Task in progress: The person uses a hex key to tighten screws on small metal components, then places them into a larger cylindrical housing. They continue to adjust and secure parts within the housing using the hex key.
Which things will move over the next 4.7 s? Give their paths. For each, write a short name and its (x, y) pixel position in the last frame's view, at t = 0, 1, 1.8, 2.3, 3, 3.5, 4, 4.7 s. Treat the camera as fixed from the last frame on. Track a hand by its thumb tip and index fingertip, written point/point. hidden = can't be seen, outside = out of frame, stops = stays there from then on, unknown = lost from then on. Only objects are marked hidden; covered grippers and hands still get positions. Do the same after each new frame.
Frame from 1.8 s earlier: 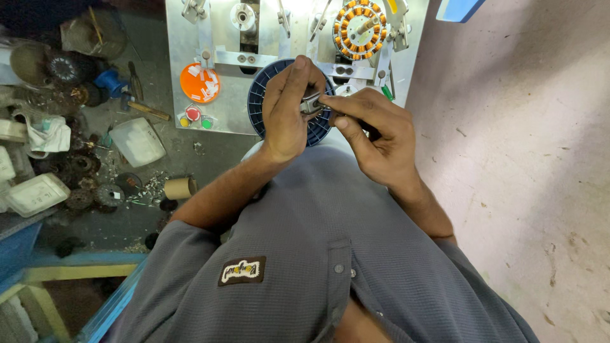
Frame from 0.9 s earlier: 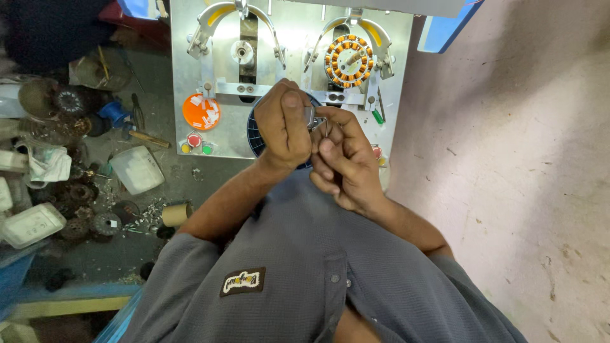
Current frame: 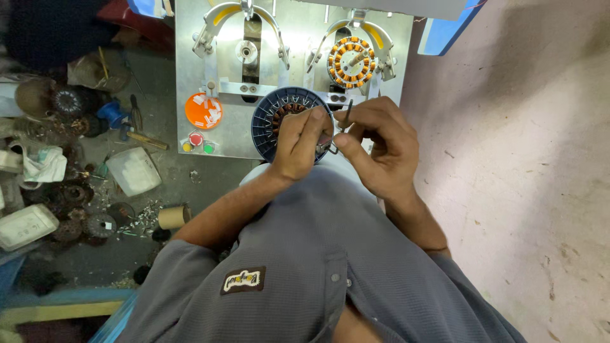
small rectangular metal block: (324, 145) (326, 146) (323, 139) (320, 135) (314, 132) (320, 138) stops
small dark hex key: (346, 118) (348, 106) (366, 102) (377, 99) (343, 140) (325, 130) (324, 131) (335, 139)
left hand: (317, 111)/(324, 137) (329, 114)/(331, 144) (342, 151)/(346, 161) (317, 97)/(316, 144) (302, 89)/(315, 134) (307, 94)/(323, 137) (308, 98)/(323, 135) (303, 94)/(321, 132)
right hand: (340, 139)/(347, 118) (341, 129)/(331, 127) (351, 167)/(331, 169) (371, 116)/(378, 106) (350, 138)/(349, 131) (342, 139)/(337, 133) (342, 140)/(337, 134) (338, 145)/(340, 124)

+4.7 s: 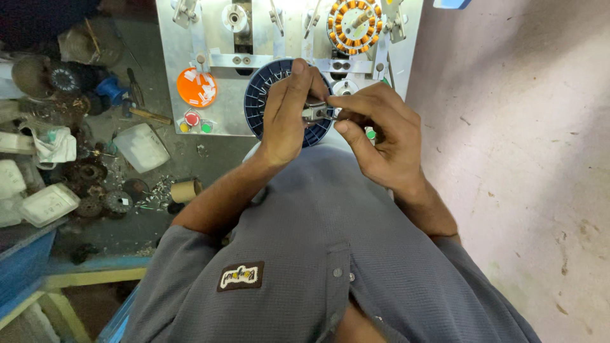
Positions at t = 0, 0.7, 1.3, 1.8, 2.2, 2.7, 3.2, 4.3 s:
small rectangular metal block: (315, 112) (299, 113) (304, 107) (312, 122) (319, 121) (321, 117) (320, 113) (302, 122)
small dark hex key: (331, 117) (320, 122) (322, 116) (325, 126) (328, 128) (334, 129) (351, 136) (340, 88)
left hand: (292, 65)/(318, 108) (257, 65)/(300, 104) (310, 75)/(299, 93) (283, 72)/(308, 96) (291, 81)/(314, 101) (309, 74)/(323, 101) (311, 85)/(326, 112) (287, 87)/(306, 130)
right hand: (335, 124)/(336, 99) (320, 135)/(320, 104) (324, 126)/(321, 97) (334, 138)/(333, 110) (343, 144)/(337, 123) (344, 136)/(338, 127) (358, 140)/(356, 140) (337, 90)/(340, 85)

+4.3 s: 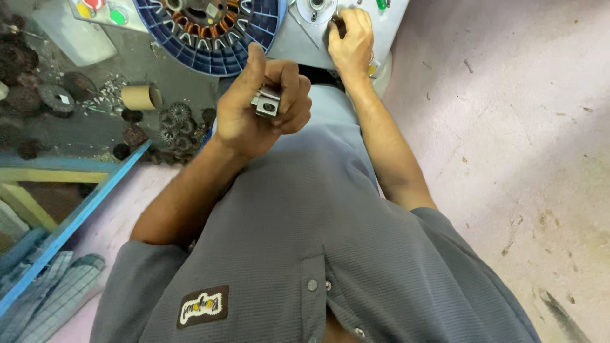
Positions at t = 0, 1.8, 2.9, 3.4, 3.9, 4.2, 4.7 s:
small rectangular metal block: (267, 103) (140, 97) (253, 115) hidden hidden hidden hidden
small dark hex key: (337, 21) hidden (276, 132) (279, 112) (283, 95) (284, 101) (293, 95)
left hand: (246, 46)/(273, 112) (102, 73)/(151, 94) (207, 90)/(258, 89) (255, 50)/(248, 83) (256, 31)/(263, 73) (266, 25)/(263, 65) (287, 57)/(277, 55)

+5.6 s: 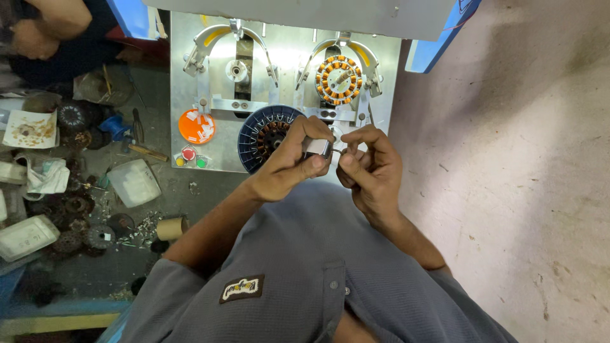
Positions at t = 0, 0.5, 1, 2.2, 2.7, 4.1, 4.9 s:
small rectangular metal block: (317, 147) (319, 146) (314, 148) (325, 143) (327, 142) (284, 147) (314, 151)
small dark hex key: (337, 151) (333, 151) hidden (341, 146) (353, 128) hidden hidden
round silver metal housing: (338, 131) (338, 131) (338, 131) hidden hidden (328, 133) (347, 144)
left hand: (322, 160)/(327, 144) (317, 142)/(323, 142) (313, 149)/(316, 143) (314, 126)/(325, 128) (315, 125)/(321, 131) (294, 147)/(286, 135) (317, 129)/(303, 136)
right hand: (346, 157)/(347, 141) (342, 157)/(339, 152) (337, 160)/(333, 150) (315, 161)/(340, 138) (329, 157)/(345, 134) (323, 145)/(330, 131) (348, 184)/(373, 152)

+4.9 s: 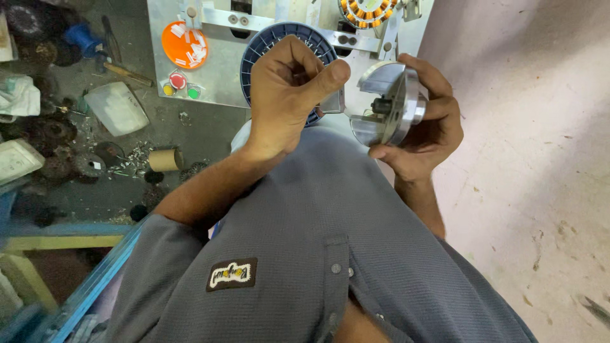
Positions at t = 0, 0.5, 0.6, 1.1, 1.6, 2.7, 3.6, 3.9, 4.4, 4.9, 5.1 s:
small rectangular metal block: (332, 101) (334, 114) (335, 110) (343, 107) (318, 91) (301, 86) (296, 91) (298, 101) (299, 101) (297, 102) (288, 90)
round silver metal housing: (393, 105) (378, 112) (375, 111) (373, 104) (337, 129) (309, 123) (303, 128) (303, 138) (303, 136) (300, 139) (294, 128)
long silver hex key: hidden hidden hidden hidden hidden (415, 125) (334, 187) (319, 193) (317, 178) (455, 14) outside
left hand: (339, 71)/(318, 79) (346, 89)/(323, 90) (345, 80)/(318, 90) (353, 74)/(319, 93) (323, 115)/(324, 76) (295, 132)/(296, 83) (288, 136)/(293, 85) (289, 145)/(298, 90) (290, 142)/(304, 93) (290, 146)/(302, 93) (278, 141)/(295, 87)
right hand: (371, 147)/(407, 106) (354, 162)/(394, 120) (350, 160)/(391, 119) (349, 153)/(389, 118) (325, 169)/(361, 131) (416, 116)/(418, 108) (318, 178)/(324, 153) (319, 191)/(320, 177) (319, 184)/(321, 181) (501, 3)/outside outside

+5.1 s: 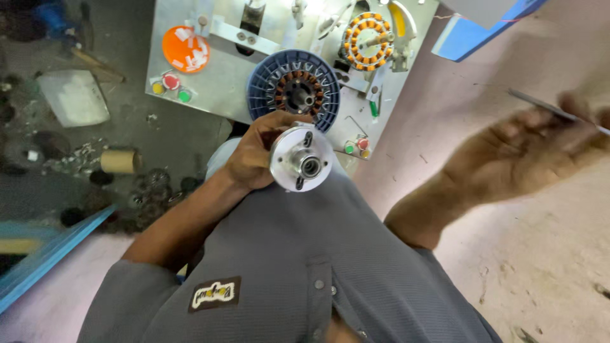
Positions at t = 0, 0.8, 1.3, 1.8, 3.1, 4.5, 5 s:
round silver metal housing: (302, 159) (297, 152) (298, 160) (295, 150) (284, 113) (265, 122) (257, 127)
long silver hex key: (558, 111) (313, 162) (314, 166) (316, 153) (312, 123) (336, 80) hidden
left hand: (285, 168)/(308, 123) (281, 157)/(299, 114) (275, 167)/(299, 125) (274, 158)/(289, 115) (273, 116)/(269, 72) (240, 104)/(265, 83) (234, 109)/(261, 89)
right hand: (566, 131)/(578, 113) (335, 166)/(320, 157) (345, 168)/(312, 160) (340, 155)/(320, 147) (321, 134)/(314, 115) (344, 84)/(342, 73) unknown

